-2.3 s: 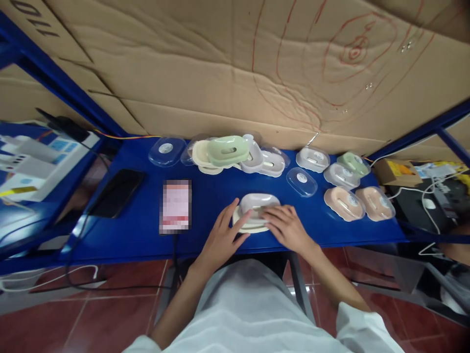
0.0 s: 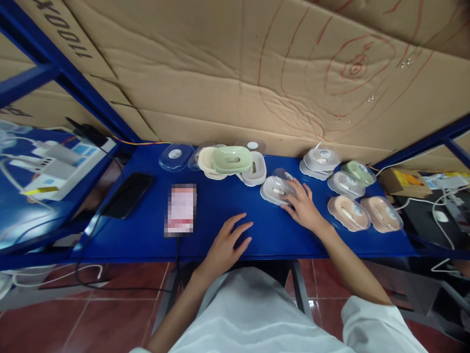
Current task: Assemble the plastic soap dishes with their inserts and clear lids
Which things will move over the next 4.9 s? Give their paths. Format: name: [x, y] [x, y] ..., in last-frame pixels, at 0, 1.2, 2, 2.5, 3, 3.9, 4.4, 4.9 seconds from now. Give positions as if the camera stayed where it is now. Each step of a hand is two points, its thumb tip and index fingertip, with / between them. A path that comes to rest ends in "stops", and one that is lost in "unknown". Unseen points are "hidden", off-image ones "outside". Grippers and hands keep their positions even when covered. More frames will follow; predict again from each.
cream soap dish base: [275, 197] [272, 215] [270, 223] [265, 230] [265, 239] hidden hidden hidden
lavender slotted soap dish insert: [278, 190] [284, 194] [284, 194] [266, 220] [265, 228] [285, 206] [307, 184] [307, 184]
clear soap dish lid: [283, 183] [300, 181] [300, 181] [300, 181] [292, 191] [286, 203] [308, 181] [308, 181]
lavender slotted soap dish insert: [254, 169] [254, 169] [254, 169] [254, 169] [254, 169] [254, 169] [256, 181] [251, 212]
green slotted soap dish insert: [232, 159] [214, 203] [231, 205] [226, 204] [226, 204] [226, 203] [244, 225] [248, 227]
left hand: [248, 238]/[253, 224] [228, 225]/[229, 211] [233, 228]/[243, 222] [255, 236]/[264, 228] [255, 243]/[261, 236] [244, 229]/[242, 213] [238, 243]/[243, 233] [240, 238]/[247, 221]
right hand: [282, 204]/[280, 199] [282, 222]/[277, 211] [286, 217]/[283, 201] [278, 242]/[269, 235] [291, 200]/[294, 188] [289, 221]/[284, 206] [257, 197]/[254, 185] [273, 227]/[267, 218]

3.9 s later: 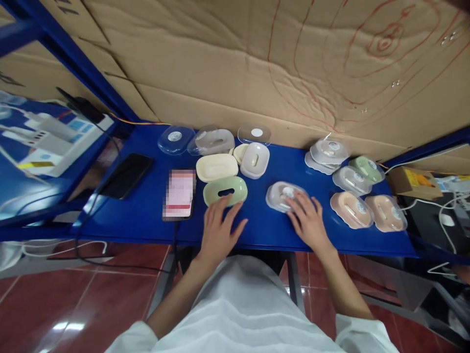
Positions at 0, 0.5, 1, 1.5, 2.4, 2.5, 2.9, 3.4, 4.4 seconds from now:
lavender slotted soap dish insert: [286, 198] [311, 176] stops
clear soap dish lid: [287, 195] [312, 173] stops
cream soap dish base: [217, 167] [217, 167] [217, 167] [216, 167] [258, 223] [258, 227] hidden hidden hidden
lavender slotted soap dish insert: [255, 160] [260, 168] [255, 201] [286, 182] [278, 211] [264, 219] [249, 217] [247, 223] [268, 228]
clear soap dish lid: [254, 134] [254, 134] [254, 134] [254, 134] [254, 134] [254, 134] [254, 134] [249, 135] [270, 225]
green slotted soap dish insert: [225, 191] [243, 215] [246, 217] [244, 188] stops
left hand: [242, 218]/[241, 202] [235, 232]/[241, 223] [238, 227]/[246, 211] [221, 189]/[226, 173] [254, 231]/[256, 210] [254, 232]/[261, 212] [239, 233]/[246, 223] [240, 238]/[242, 229] [262, 245]/[265, 214]
right hand: [289, 214]/[285, 198] [258, 187]/[255, 175] [272, 219]/[267, 209] [284, 202]/[289, 187] [286, 233]/[280, 219] [278, 241]/[270, 228] [262, 239]/[252, 229] [266, 143]/[267, 134] [281, 245]/[268, 233]

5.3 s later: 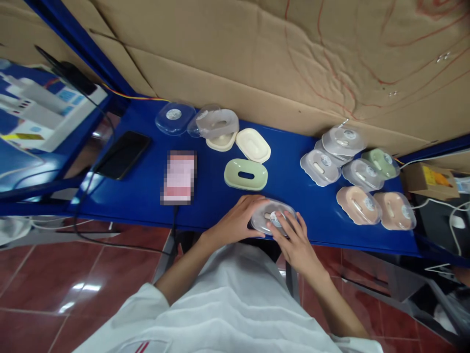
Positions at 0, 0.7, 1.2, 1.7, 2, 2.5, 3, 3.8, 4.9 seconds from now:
lavender slotted soap dish insert: [272, 219] [285, 149] stops
clear soap dish lid: [274, 216] [287, 146] [288, 140] stops
green slotted soap dish insert: [246, 175] [241, 194] [232, 182] [242, 189] [240, 196] [241, 200] [250, 210] [256, 211] [257, 205]
cream soap dish base: [253, 145] [253, 145] [257, 188] [245, 198] hidden hidden hidden hidden hidden
clear soap dish lid: [208, 124] [208, 124] [208, 124] [208, 124] [202, 125] [255, 176] [264, 178] [264, 178] [258, 203]
lavender slotted soap dish insert: [219, 124] [219, 124] [219, 124] [219, 124] [220, 122] [259, 138] stops
left hand: [267, 231]/[270, 202] [238, 209]/[242, 203] [234, 199]/[235, 193] [241, 204]/[247, 198] [241, 212]/[243, 203] [239, 216]/[243, 207] [242, 227]/[250, 210] [246, 227]/[247, 195] [245, 224]/[243, 189]
right hand: [282, 236]/[267, 224] [275, 167]/[272, 147] [273, 192]/[262, 193] [254, 201]/[247, 191] [203, 141]/[190, 118] [273, 181]/[263, 168] [259, 230]/[253, 211] [281, 202]/[279, 187] [263, 221]/[257, 206]

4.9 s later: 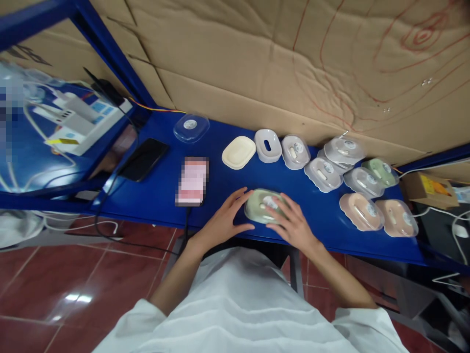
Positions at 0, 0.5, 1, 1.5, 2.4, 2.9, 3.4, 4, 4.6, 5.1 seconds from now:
green slotted soap dish insert: [265, 208] [302, 146] [302, 146] [302, 146] [302, 146] [302, 146] [294, 146] [260, 170] [257, 172] [256, 176]
clear soap dish lid: [267, 205] [303, 143] [303, 143] [303, 143] [303, 143] [303, 143] [295, 142] [269, 139] stops
cream soap dish base: [239, 153] [232, 172] [250, 206] hidden hidden hidden hidden [235, 149] [236, 158] [238, 165]
lavender slotted soap dish insert: [267, 145] [267, 145] [253, 188] [254, 196] [259, 200] [255, 200] [238, 153] [235, 143] [238, 151] [240, 159]
clear soap dish lid: [191, 127] [191, 127] [191, 127] [192, 127] [259, 196] [255, 197] [238, 150] [234, 138] [238, 146] [232, 135]
left hand: [253, 225]/[252, 192] [242, 196]/[241, 183] [238, 208]/[245, 192] [204, 143]/[192, 123] [255, 212]/[253, 196] [252, 215]/[248, 198] [234, 163]/[232, 146] [233, 148]/[227, 136] [234, 158]/[231, 145] [234, 155]/[237, 142]
right hand: [270, 224]/[265, 208] [277, 155]/[282, 138] [270, 203]/[260, 197] [265, 217]/[257, 210] [270, 216]/[268, 201] [266, 217]/[260, 201] [292, 156]/[298, 142] [261, 171]/[261, 161] [250, 181]/[252, 165] [248, 182]/[250, 158]

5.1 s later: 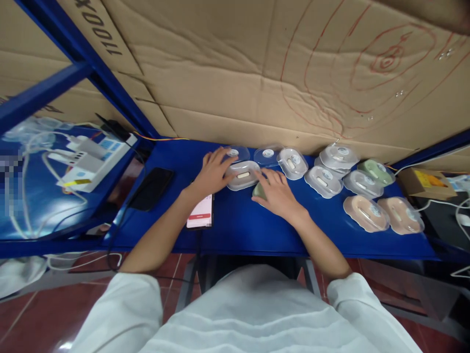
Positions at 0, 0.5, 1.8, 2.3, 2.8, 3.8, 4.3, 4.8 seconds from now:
cream soap dish base: hidden hidden hidden hidden [321, 200] [294, 207] [305, 179] [286, 170]
lavender slotted soap dish insert: [323, 181] [323, 181] [323, 181] [323, 181] [324, 195] [299, 180] [309, 190] [309, 190]
clear soap dish lid: [324, 178] [324, 178] [324, 178] [324, 178] [323, 191] [334, 186] [334, 186] [327, 197]
lavender slotted soap dish insert: [292, 164] [292, 164] [293, 166] [290, 160] [321, 169] stops
clear soap dish lid: [293, 161] [293, 161] [294, 162] [272, 148] stops
green slotted soap dish insert: [262, 192] [278, 182] [264, 181] stops
lavender slotted soap dish insert: [243, 176] [244, 164] [237, 152] stops
left hand: [238, 173]/[239, 160] [240, 172]/[243, 170] [233, 173]/[241, 164] [243, 200]/[252, 184] [275, 226]/[277, 211] [269, 220]/[272, 212] [271, 223]/[274, 213] [274, 225]/[278, 216]
right hand: [254, 197]/[253, 174] [282, 194]/[278, 186] [289, 176]/[291, 166] [300, 162]/[296, 157] [321, 194]/[319, 185] [291, 193]/[284, 181] [303, 197]/[297, 189] [317, 208]/[317, 193]

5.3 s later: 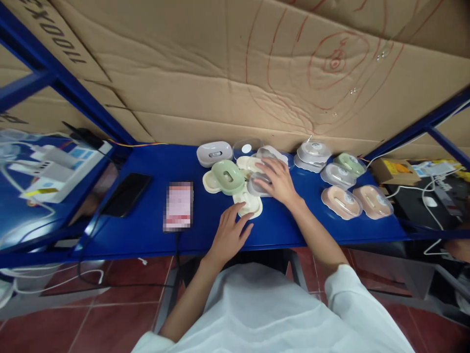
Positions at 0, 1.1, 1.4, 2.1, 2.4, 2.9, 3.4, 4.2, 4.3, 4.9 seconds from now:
cream soap dish base: hidden hidden [303, 187] [293, 210] [299, 203] [260, 149] [269, 152] stops
lavender slotted soap dish insert: [314, 153] [314, 153] [302, 181] [240, 152] stops
clear soap dish lid: [314, 150] [259, 156] [248, 159] hidden hidden hidden hidden hidden hidden hidden
clear soap dish lid: hidden [312, 160] [312, 160] [312, 160] [312, 160] [312, 160] [307, 170] [311, 162] [308, 161] [313, 161]
left hand: [250, 226]/[254, 216] [273, 212]/[274, 196] [254, 216]/[256, 205] [265, 233]/[271, 224] [248, 222]/[252, 214] [243, 227]/[247, 219] [260, 227]/[266, 221] [253, 234]/[258, 228] stops
right hand: [256, 183]/[254, 169] [262, 166]/[263, 149] [292, 187]/[297, 175] [266, 165]/[262, 154] [296, 216]/[295, 206] [276, 149]/[272, 139] [302, 169]/[306, 159] [310, 166]/[314, 158] [313, 162]/[314, 157] [306, 171]/[300, 166]

